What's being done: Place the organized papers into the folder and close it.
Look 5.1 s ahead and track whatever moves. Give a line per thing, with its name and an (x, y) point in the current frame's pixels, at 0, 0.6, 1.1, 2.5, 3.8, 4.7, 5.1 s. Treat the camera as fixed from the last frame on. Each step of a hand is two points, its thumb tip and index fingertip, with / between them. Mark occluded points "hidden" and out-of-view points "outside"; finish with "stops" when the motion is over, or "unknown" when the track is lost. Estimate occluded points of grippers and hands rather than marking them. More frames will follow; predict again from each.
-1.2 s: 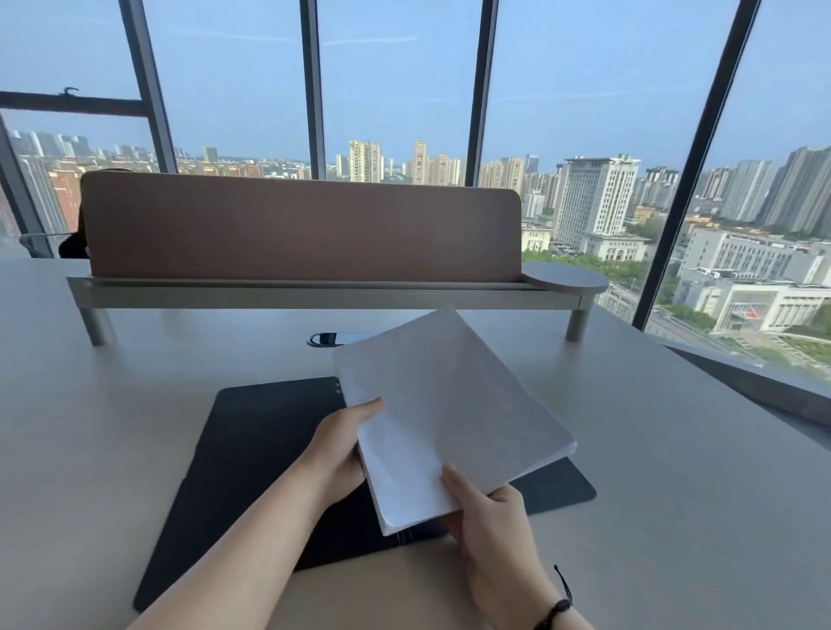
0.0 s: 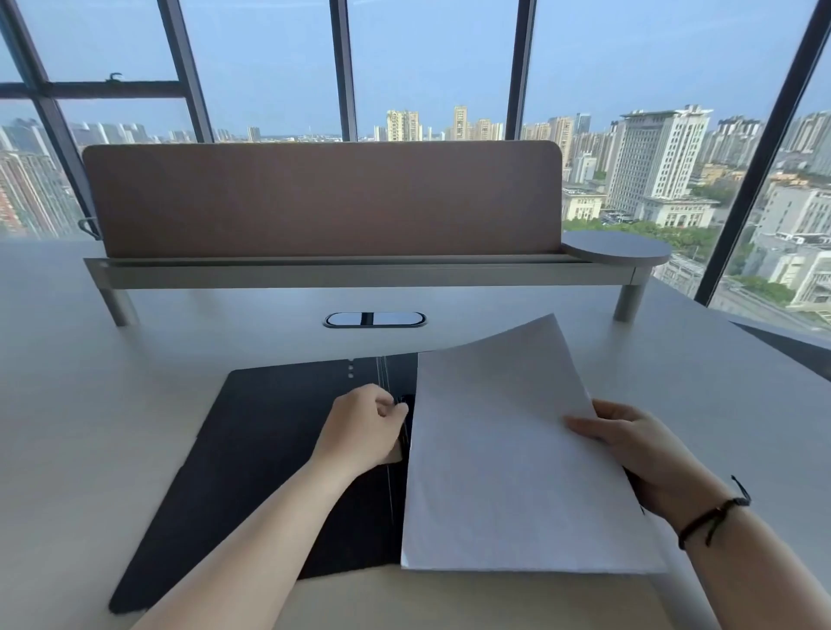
stack of white papers: (509, 461) (518, 457) (482, 449) (477, 452) (444, 472) stops
black clip folder: (387, 475) (382, 458) (368, 459) (372, 456) (367, 448) (369, 467) (474, 443)
left hand: (404, 402)/(397, 405) (410, 416)/(381, 413) (382, 408)/(375, 425) (406, 419)/(378, 419) (240, 428)/(209, 418) (206, 272)/(261, 256) (448, 466)/(444, 420)
right hand: (568, 425)/(550, 418) (578, 422)/(557, 414) (546, 419)/(529, 409) (542, 406)/(547, 399) (459, 474)/(474, 445) (477, 476)/(505, 427) (497, 491)/(490, 471)

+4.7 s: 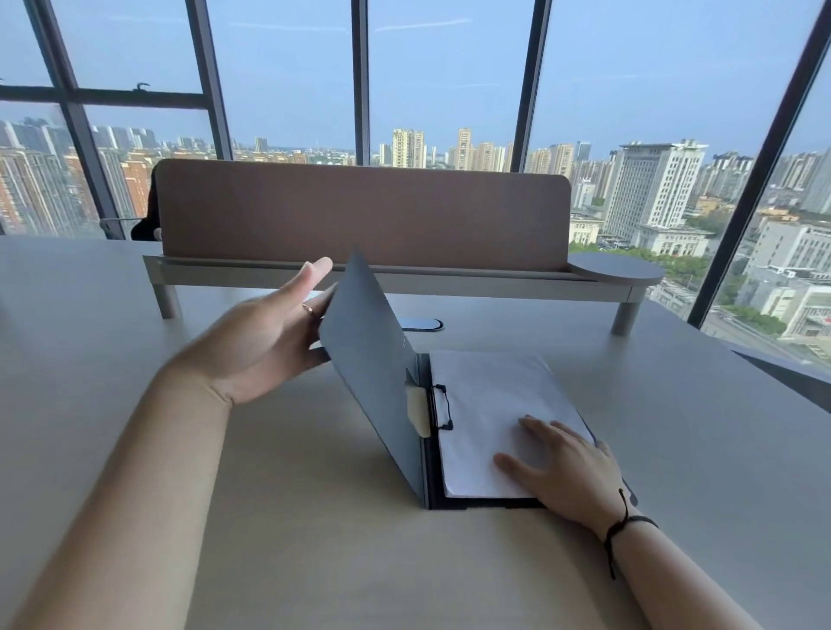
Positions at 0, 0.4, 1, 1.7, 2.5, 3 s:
black clip folder: (428, 422) (495, 423) (487, 431) (576, 417) (687, 392) (692, 388)
left hand: (316, 268)/(340, 259) (475, 441)/(468, 407) (472, 450)/(453, 412) (574, 432)/(548, 400) (699, 401)/(672, 380) (707, 393)/(674, 389)
right hand: (499, 449)/(520, 414) (519, 455)/(509, 446) (536, 422)/(537, 410) (592, 429)/(598, 408) (731, 395)/(742, 390) (726, 393)/(733, 396)

